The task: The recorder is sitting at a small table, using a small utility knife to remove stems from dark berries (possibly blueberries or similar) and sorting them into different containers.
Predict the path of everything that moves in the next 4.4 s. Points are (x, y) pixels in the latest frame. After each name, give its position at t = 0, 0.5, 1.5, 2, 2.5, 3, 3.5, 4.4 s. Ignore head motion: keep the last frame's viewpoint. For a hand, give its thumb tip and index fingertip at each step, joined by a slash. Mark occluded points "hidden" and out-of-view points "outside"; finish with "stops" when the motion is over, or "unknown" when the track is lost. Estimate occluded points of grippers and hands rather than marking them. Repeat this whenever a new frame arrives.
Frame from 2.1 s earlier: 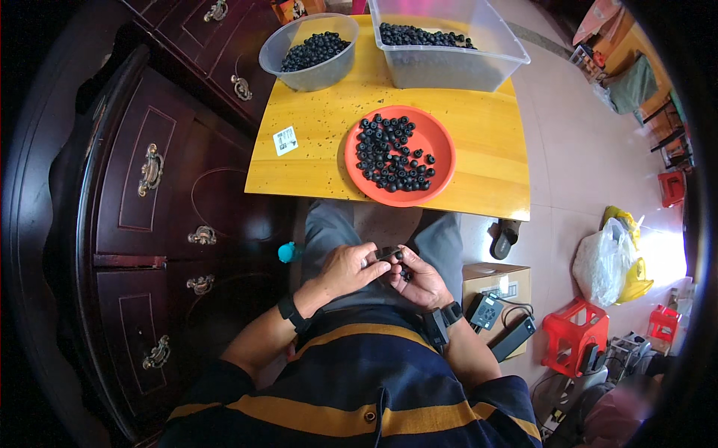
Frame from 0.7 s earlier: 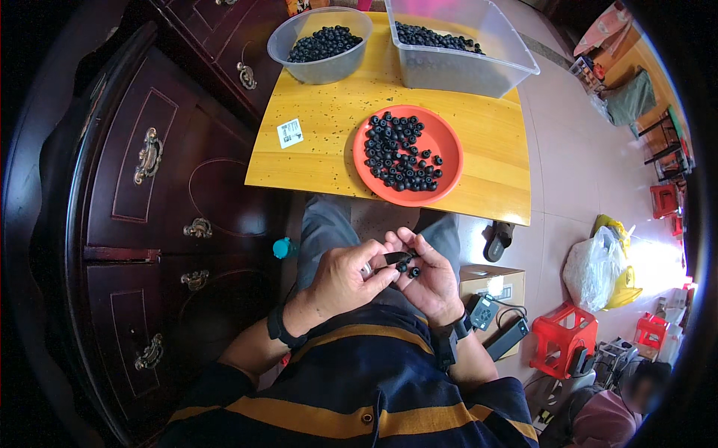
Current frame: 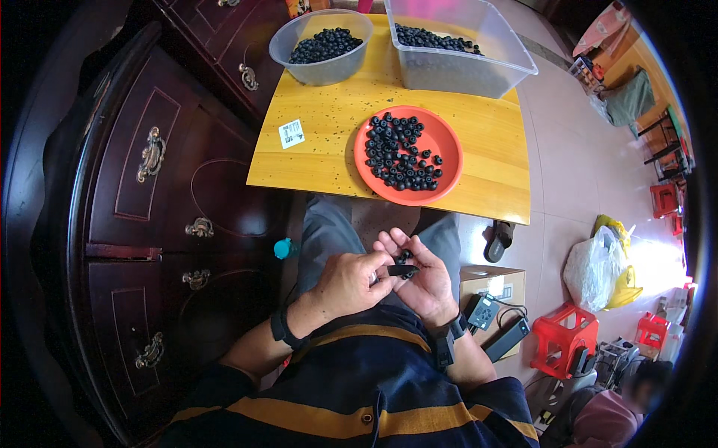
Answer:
small utility knife: (388, 271) (370, 255) (372, 252) (377, 257) (377, 258) (378, 259) (380, 264) (385, 261)
handful of dark berries: (406, 264) (395, 275) (398, 275) (399, 279) (398, 278) (395, 277) (398, 275) (397, 282)
left hand: (391, 278)/(389, 267) (385, 263)/(387, 252) (385, 265)/(375, 257) (391, 271)/(372, 260) (390, 268)/(370, 265) (383, 265)/(382, 254) (380, 267)/(385, 255) (388, 267)/(388, 255)
right hand: (418, 237)/(396, 232) (400, 250)/(386, 252) (403, 250)/(389, 255) (398, 256)/(388, 254) (398, 254)/(389, 254) (397, 254)/(385, 255) (411, 240)/(379, 244) (406, 243)/(381, 251)

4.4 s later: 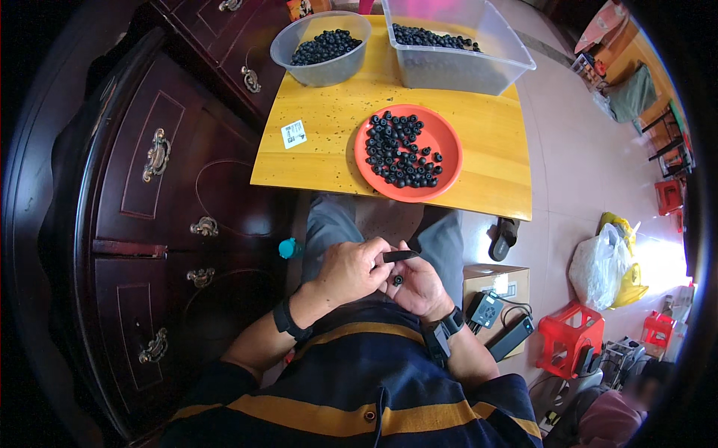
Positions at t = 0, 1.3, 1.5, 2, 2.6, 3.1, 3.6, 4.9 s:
small utility knife: (386, 258) (380, 253) (375, 247) (374, 244) (374, 242) (376, 250) stops
left hand: (390, 264)/(389, 252) (386, 259)/(382, 251) (389, 260)/(377, 255) (389, 262)/(386, 256) (387, 254)/(388, 251) (391, 267)/(374, 254) (391, 266)/(371, 256) (389, 265)/(378, 256)
right hand: (408, 241)/(382, 248) (396, 255)/(387, 251) (395, 255)/(388, 254) (397, 254)/(388, 254) (402, 249)/(392, 248) (402, 248)/(391, 248) (396, 251)/(388, 249) (411, 241)/(393, 241)

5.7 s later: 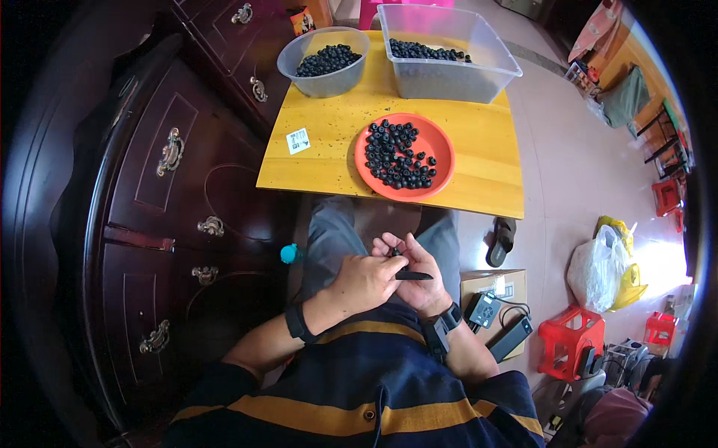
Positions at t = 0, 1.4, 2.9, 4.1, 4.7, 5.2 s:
small utility knife: (401, 274) (382, 282) (378, 246) (340, 216) (321, 245) (339, 250)
handful of dark berries: (396, 254) (398, 291) (399, 266) (387, 204) hidden hidden
left hand: (396, 276)/(402, 264) (389, 287)/(390, 274) (392, 259)/(375, 249) (355, 219)/(341, 225) (331, 250)/(322, 255) (347, 255)/(340, 258)
right hand: (412, 234)/(387, 237) (402, 268)/(390, 271) (397, 245)/(389, 245) (398, 178)/(376, 179) (362, 41)/(356, 48) (393, 178)/(400, 143)

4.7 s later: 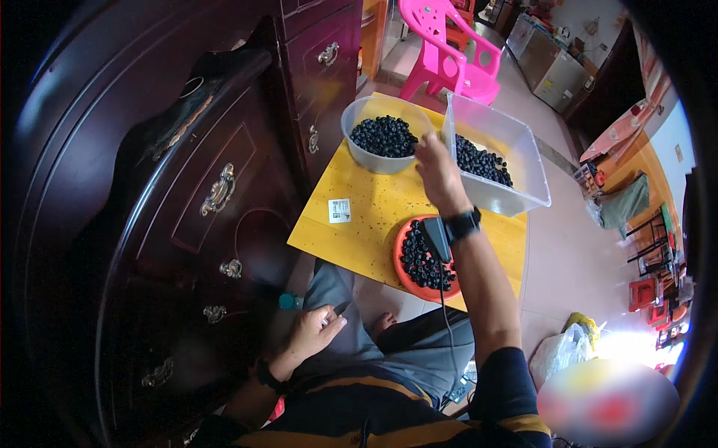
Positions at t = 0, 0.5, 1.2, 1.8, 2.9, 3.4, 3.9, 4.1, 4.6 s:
small utility knife: (334, 314) (349, 320) (352, 319) (352, 314) (358, 319) stops
left hand: (344, 320)/(333, 322) (356, 327)/(347, 327) (359, 328)/(349, 328) (361, 321)/(349, 324) (365, 327)/(354, 328) stops
right hand: (431, 138)/(419, 137) (414, 269)/(429, 240) (398, 248)/(405, 223) (425, 243)/(434, 227) (428, 259)/(439, 254) (429, 258)/(438, 258) (428, 256)/(437, 261) (428, 254)/(436, 261) (481, 239)/(476, 255)

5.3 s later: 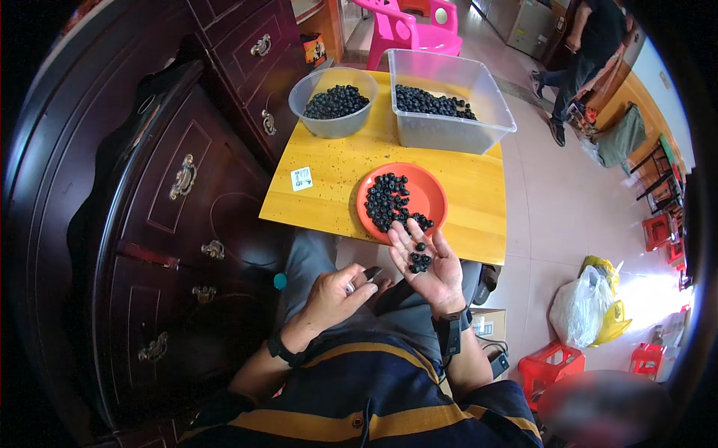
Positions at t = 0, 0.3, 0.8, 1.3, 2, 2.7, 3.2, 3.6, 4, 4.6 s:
small utility knife: (362, 278) (381, 284) (379, 294) (384, 296) (365, 287) (351, 290) (363, 299) stops
handful of dark berries: (420, 261) (405, 281) (400, 298) (402, 311) (388, 308) (384, 317) (387, 319) stops
left hand: (373, 288)/(361, 284) (393, 298)/(385, 283) (390, 307)/(385, 294) (395, 306)/(388, 301) (379, 292)/(370, 297) (362, 302)/(361, 298) (375, 311)/(361, 302) (376, 311)/(362, 300) (379, 312)/(360, 308) (382, 315)/(362, 306)
right hand: (440, 229)/(412, 220) (426, 246)/(395, 239) (415, 268)/(396, 269) (400, 286)/(392, 289) (385, 282)/(378, 286) (383, 291)/(376, 294) (386, 294)/(379, 295) stops

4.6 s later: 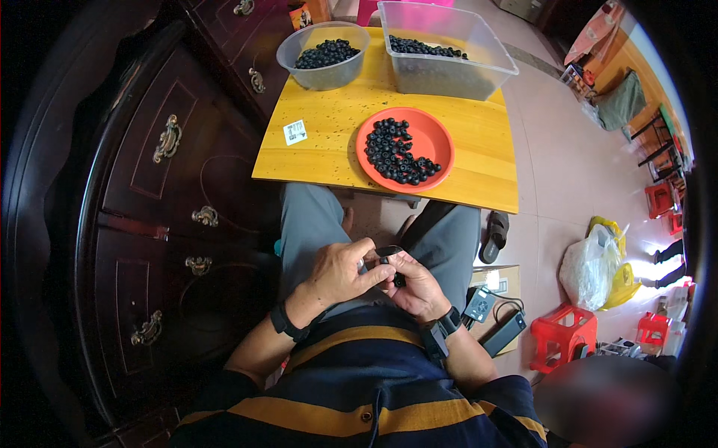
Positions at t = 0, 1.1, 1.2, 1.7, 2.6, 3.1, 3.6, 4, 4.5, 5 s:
small utility knife: (376, 254) (381, 253) (377, 252) (321, 97) (374, 232) (381, 244) (376, 235) (371, 237) (369, 231) (367, 232)
handful of dark berries: (398, 279) (398, 279) (394, 280) (390, 278) (393, 275) (394, 272) (400, 263) hidden hidden hidden
left hand: (393, 269)/(369, 262) (386, 264)/(378, 254) (380, 261)/(371, 252) (335, 106)/(323, 112) (389, 241)/(387, 246) (392, 257)/(384, 261) (390, 242)/(388, 247) (388, 236)/(383, 241) (381, 233)/(380, 235) (379, 235)/(379, 236)
right hand: (393, 253)/(389, 253) (394, 256)/(391, 256) (391, 258)/(385, 257) (388, 257)/(373, 253) (392, 252)/(379, 256) (394, 248)/(383, 254) (399, 244)/(391, 252) (445, 217)/(427, 239) unknown

